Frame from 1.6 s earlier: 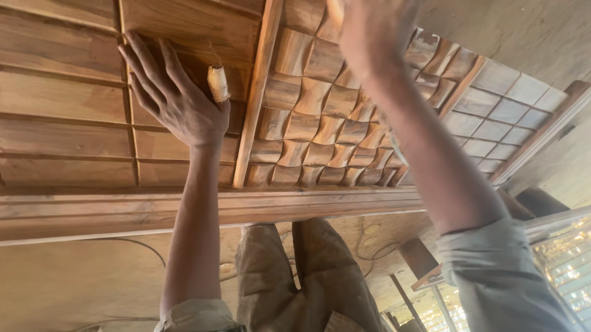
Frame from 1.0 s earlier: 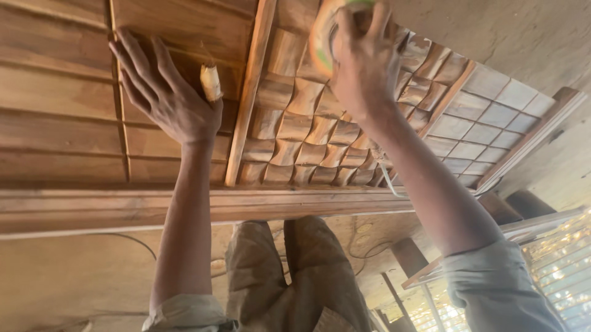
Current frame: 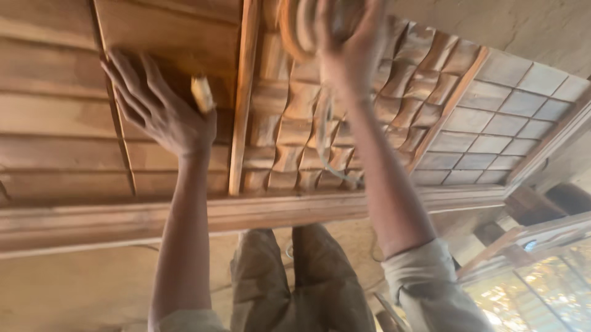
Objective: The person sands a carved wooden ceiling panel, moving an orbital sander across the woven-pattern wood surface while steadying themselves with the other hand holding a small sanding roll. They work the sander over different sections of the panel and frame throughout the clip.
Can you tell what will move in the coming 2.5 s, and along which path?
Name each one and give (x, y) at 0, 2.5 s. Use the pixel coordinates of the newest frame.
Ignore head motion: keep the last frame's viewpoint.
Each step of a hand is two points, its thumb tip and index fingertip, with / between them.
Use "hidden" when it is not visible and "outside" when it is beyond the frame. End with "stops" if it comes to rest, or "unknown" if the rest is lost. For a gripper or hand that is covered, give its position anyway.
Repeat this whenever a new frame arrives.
orbital sander with orange and green disc: (321, 22) (344, 42)
right hand: (313, 1)/outside (336, 33)/outside

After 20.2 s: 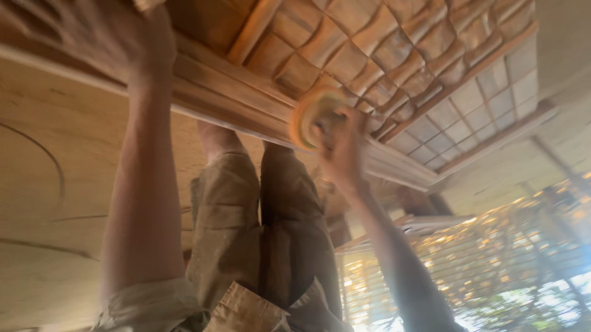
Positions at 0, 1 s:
orbital sander with orange and green disc: (321, 121) (290, 127)
left hand: outside (137, 9)/outside
right hand: (316, 127)/(338, 108) (285, 124)/(314, 102)

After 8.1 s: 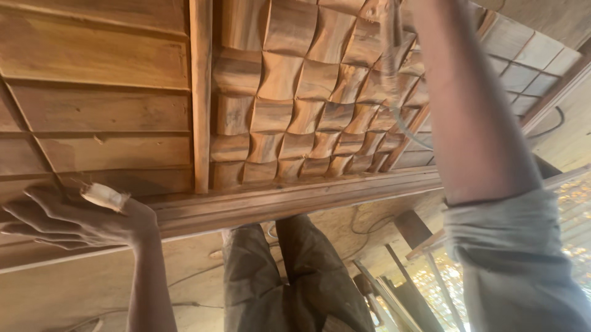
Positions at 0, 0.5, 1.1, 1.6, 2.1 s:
orbital sander with orange and green disc: hidden hidden (349, 59) (359, 24) (360, 27)
left hand: (87, 188)/(31, 193) (83, 182)/(24, 188) (114, 174)/(49, 181) (421, 36)/(414, 13) (416, 32)/outside

